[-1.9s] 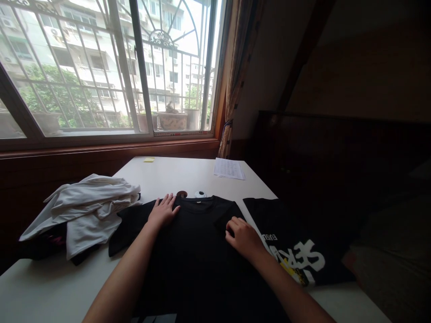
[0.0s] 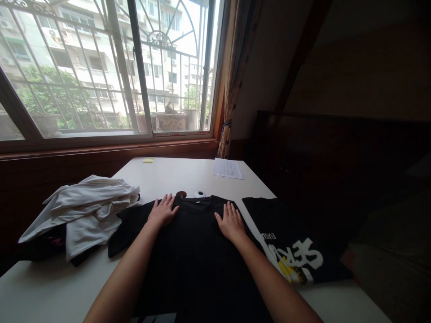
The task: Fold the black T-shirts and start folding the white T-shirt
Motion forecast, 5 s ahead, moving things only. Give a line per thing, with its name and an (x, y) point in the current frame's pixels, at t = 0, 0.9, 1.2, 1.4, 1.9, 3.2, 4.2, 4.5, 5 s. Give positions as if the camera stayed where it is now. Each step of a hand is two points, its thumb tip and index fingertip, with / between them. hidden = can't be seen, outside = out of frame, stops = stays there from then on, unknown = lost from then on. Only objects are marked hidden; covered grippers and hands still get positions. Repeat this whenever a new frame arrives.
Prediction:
left hand: (179, 207)/(175, 197) (216, 245)/(223, 227) (216, 246)/(222, 228) (216, 246)/(222, 228) (217, 245)/(221, 226) stops
right hand: (216, 214)/(226, 205) (220, 213)/(226, 205) (219, 211)/(226, 202) (219, 208)/(227, 200) (220, 199)/(227, 194) (222, 220)/(226, 208) (226, 217)/(227, 205) (224, 229)/(226, 214) (225, 229)/(226, 214)

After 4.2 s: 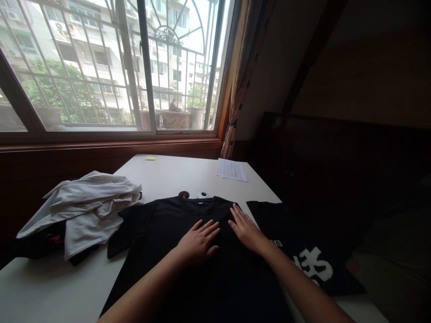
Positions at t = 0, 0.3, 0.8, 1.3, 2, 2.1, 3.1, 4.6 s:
left hand: (219, 250)/(223, 230) (220, 249)/(223, 230) (220, 249)/(223, 230) (224, 256)/(227, 233) (129, 215)/(127, 204) (129, 216)/(127, 204) (126, 215)/(128, 200) (151, 250)/(152, 242)
right hand: (230, 221)/(231, 208) (229, 233)/(230, 217) (229, 232)/(230, 217) (235, 235)/(236, 218) stops

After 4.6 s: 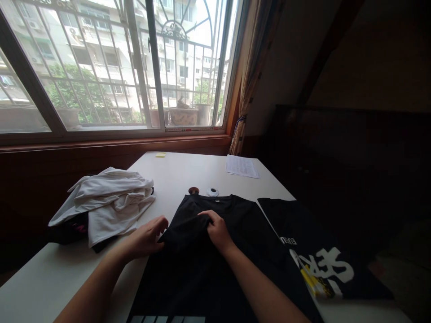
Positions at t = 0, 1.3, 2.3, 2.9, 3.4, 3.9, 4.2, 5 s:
black Nike T-shirt: (211, 266) (208, 261) (210, 255) (210, 246) stops
left hand: (165, 242)/(165, 235) (154, 246)/(163, 243) (180, 244)/(183, 222) (182, 247)/(188, 226) (181, 245)/(187, 223) stops
right hand: (207, 221)/(198, 216) (181, 198)/(179, 190) (177, 210)/(174, 199) (176, 203)/(174, 193) (176, 198)/(176, 189) (176, 197)/(177, 187) (185, 194)/(183, 186) (238, 241)/(239, 223)

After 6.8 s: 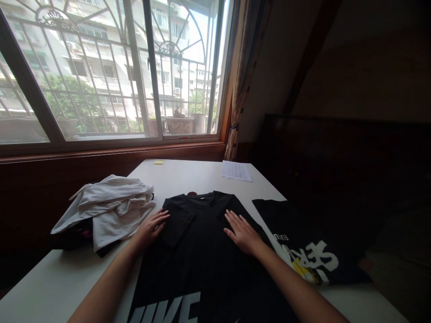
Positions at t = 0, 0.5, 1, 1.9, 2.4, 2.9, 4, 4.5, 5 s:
black Nike T-shirt: (207, 257) (206, 255) (207, 250) (210, 251) (214, 251) (227, 251) (236, 256) (234, 259) (227, 254)
left hand: (166, 223)/(171, 216) (167, 225)/(171, 218) (165, 226)/(171, 218) (166, 226)/(170, 216) (167, 228)/(171, 217) (169, 227)/(172, 221) (166, 229)/(170, 224) (157, 234)/(150, 243) (152, 248)/(145, 256)
right hand: (225, 229)/(224, 214) (221, 224)/(219, 210) (219, 219)/(215, 206) (286, 283)/(285, 270) (298, 267)/(295, 271) (302, 240)/(299, 230) (323, 238)/(320, 232) (308, 217)/(308, 209) (288, 202)/(286, 195)

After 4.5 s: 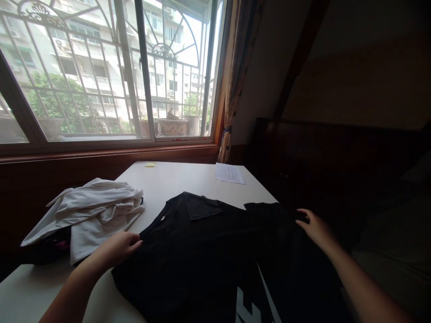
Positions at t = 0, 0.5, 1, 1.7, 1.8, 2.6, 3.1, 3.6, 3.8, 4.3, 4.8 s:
black Nike T-shirt: (226, 266) (218, 261) (216, 262) (213, 266) (212, 267) (205, 263) (203, 261) (204, 261) (205, 261) stops
left hand: (143, 242)/(136, 252) (138, 258)/(129, 267) (173, 236)/(180, 225) (164, 242)/(160, 225) (162, 242)/(157, 229) (171, 218)/(170, 206) unknown
right hand: (298, 219)/(298, 211) (278, 204)/(277, 197) (280, 211)/(285, 206) (274, 214)/(270, 206) (270, 211)/(267, 204) (191, 214)/(193, 205) (192, 212)/(191, 204) (192, 209)/(192, 202) (200, 208)/(200, 200) (229, 202)/(231, 196) (261, 200)/(262, 196)

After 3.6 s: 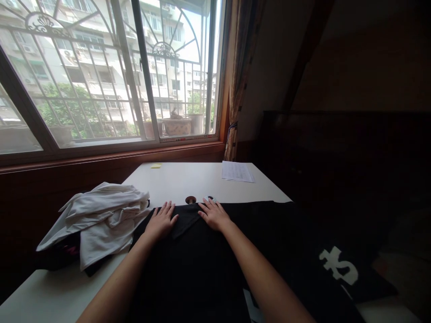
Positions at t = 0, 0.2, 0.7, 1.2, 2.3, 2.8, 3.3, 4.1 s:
black Nike T-shirt: (214, 266) (215, 264) (217, 262) (217, 262) (217, 257) (218, 258) (220, 267) (220, 267)
right hand: (199, 211)/(199, 203) (207, 210)/(208, 201) (238, 202)/(239, 196) (273, 200)/(274, 195) (271, 203)/(266, 198) (280, 211)/(274, 205) (297, 279)/(285, 256) (314, 286)/(301, 265)

